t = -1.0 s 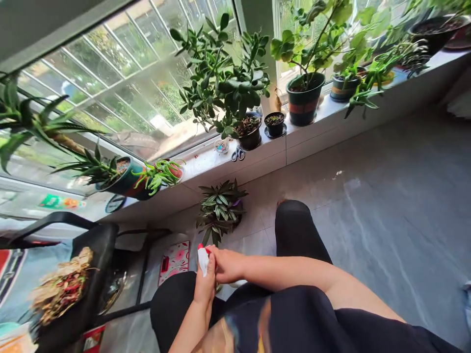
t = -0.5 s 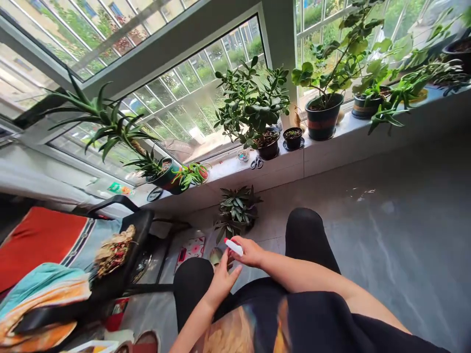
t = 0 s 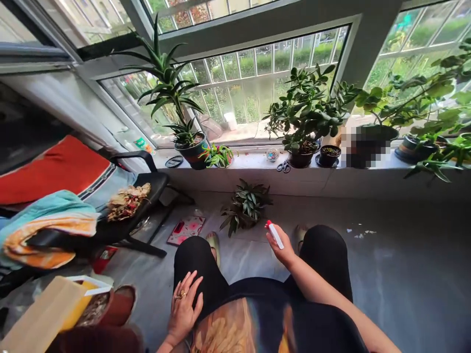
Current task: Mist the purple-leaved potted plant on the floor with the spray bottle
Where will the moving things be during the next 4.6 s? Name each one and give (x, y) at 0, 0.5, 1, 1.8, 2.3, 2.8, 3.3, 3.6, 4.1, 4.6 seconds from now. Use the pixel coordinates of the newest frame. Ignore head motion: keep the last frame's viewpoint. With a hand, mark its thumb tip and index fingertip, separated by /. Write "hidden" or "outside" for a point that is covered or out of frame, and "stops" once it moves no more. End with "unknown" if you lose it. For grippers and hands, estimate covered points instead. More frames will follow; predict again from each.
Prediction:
white spray bottle with red nozzle: (275, 241) (269, 250) (272, 249) (274, 250) (261, 243) (270, 242) (275, 246) (272, 246) (255, 250) (256, 244)
left hand: (197, 293)/(201, 278) (194, 294)/(198, 281) (195, 290)/(199, 278) (194, 290)/(198, 278) (194, 292)/(198, 279) (194, 292)/(198, 279) (193, 292)/(197, 280) (193, 291)/(198, 279) (190, 294)/(196, 281) (186, 298)/(190, 284)
right hand: (267, 233)/(265, 227) (259, 236)/(260, 233) (261, 233)/(264, 238) (263, 235)/(267, 240) (253, 235)/(253, 238) (262, 223)/(264, 224) (265, 224)/(268, 228) (261, 231)/(263, 231) (248, 245)/(252, 249) (243, 232)/(246, 234)

